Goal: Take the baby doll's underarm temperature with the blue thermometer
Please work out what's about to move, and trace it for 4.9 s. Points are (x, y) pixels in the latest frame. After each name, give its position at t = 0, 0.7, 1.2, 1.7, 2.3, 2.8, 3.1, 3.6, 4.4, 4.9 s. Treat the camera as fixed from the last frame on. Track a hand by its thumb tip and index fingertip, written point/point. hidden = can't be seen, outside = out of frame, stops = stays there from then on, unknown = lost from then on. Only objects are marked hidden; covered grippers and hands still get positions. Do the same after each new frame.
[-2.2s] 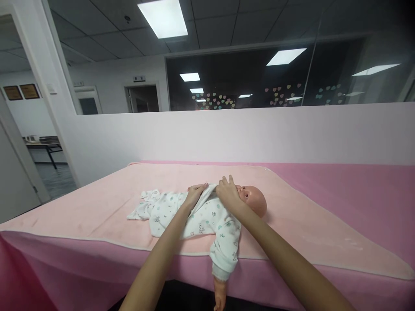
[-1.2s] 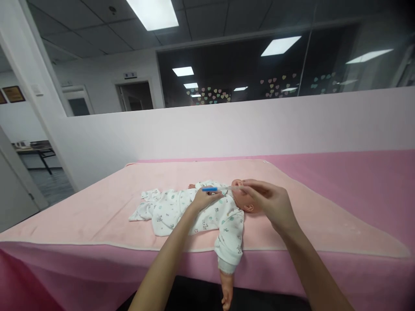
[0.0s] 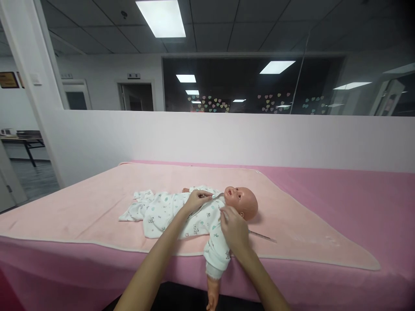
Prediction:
right hand: (226, 214)/(222, 213) (219, 203)/(213, 202) (217, 202)/(214, 199) (217, 202)/(216, 197) (219, 202)/(218, 193) (219, 201)/(214, 200) stops

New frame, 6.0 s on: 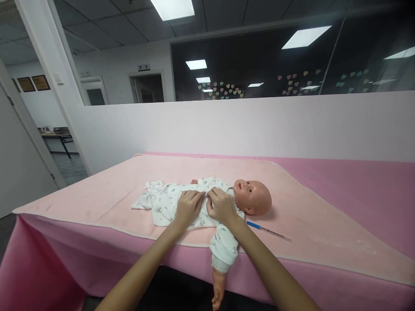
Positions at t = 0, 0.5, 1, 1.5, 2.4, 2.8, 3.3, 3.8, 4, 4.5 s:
left hand: (203, 198)/(206, 194) (205, 199)/(208, 199) (206, 201)/(206, 201) (193, 196)/(193, 206) (206, 201)/(208, 198) (206, 201)/(208, 199) (206, 201)/(208, 200) (206, 202)/(207, 200) (206, 202)/(208, 199) (203, 201)/(205, 202)

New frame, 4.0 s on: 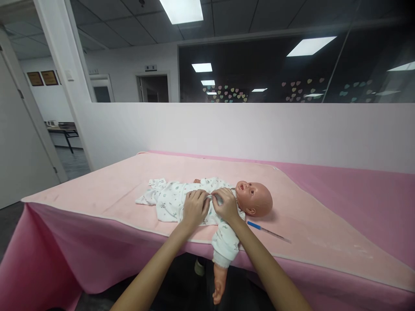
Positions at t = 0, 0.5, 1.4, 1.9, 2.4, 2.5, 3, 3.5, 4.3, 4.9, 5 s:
left hand: (208, 199)/(211, 197) (206, 199)/(208, 200) (210, 198)/(211, 197) (210, 199)/(210, 196) (207, 194)/(209, 197) (207, 195)/(210, 195) (201, 200)/(203, 192) (193, 203)/(197, 198) (197, 203)/(200, 201) stops
right hand: (216, 197)/(212, 198) (216, 195)/(211, 195) (217, 196)/(212, 196) (218, 197)/(212, 196) (216, 197)/(212, 198) (216, 196)/(212, 197) (219, 196)/(215, 197) (202, 201)/(199, 200) (203, 201)/(201, 203) stops

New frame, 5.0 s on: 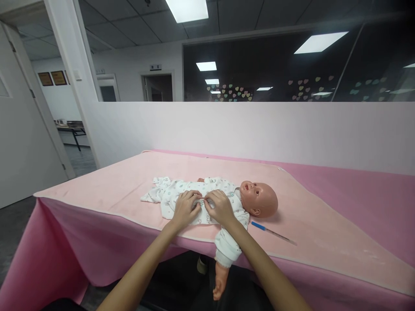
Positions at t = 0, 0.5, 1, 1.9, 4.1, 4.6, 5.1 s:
left hand: (198, 203)/(203, 201) (198, 203)/(200, 204) (192, 195)/(189, 199) (190, 195)/(188, 198) unknown
right hand: (207, 200)/(205, 202) (207, 199)/(206, 202) (209, 197)/(208, 199) (217, 192)/(215, 194) (220, 191)/(215, 196) unknown

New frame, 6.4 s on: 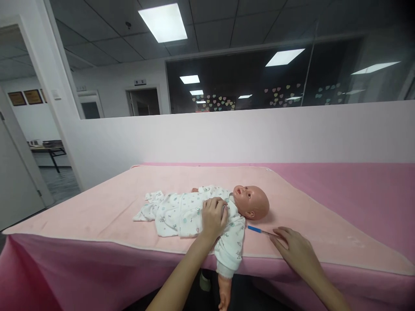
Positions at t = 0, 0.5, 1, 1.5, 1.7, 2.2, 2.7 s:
blue thermometer: (268, 233) (266, 221) (257, 230) (242, 176) (229, 192) (244, 160) (250, 157)
right hand: (274, 236)/(274, 233) (267, 213)/(270, 221) (249, 219)/(257, 235) (249, 160)/(235, 168) (271, 141)/(252, 147) (242, 158)/(237, 176) (259, 144)/(237, 160)

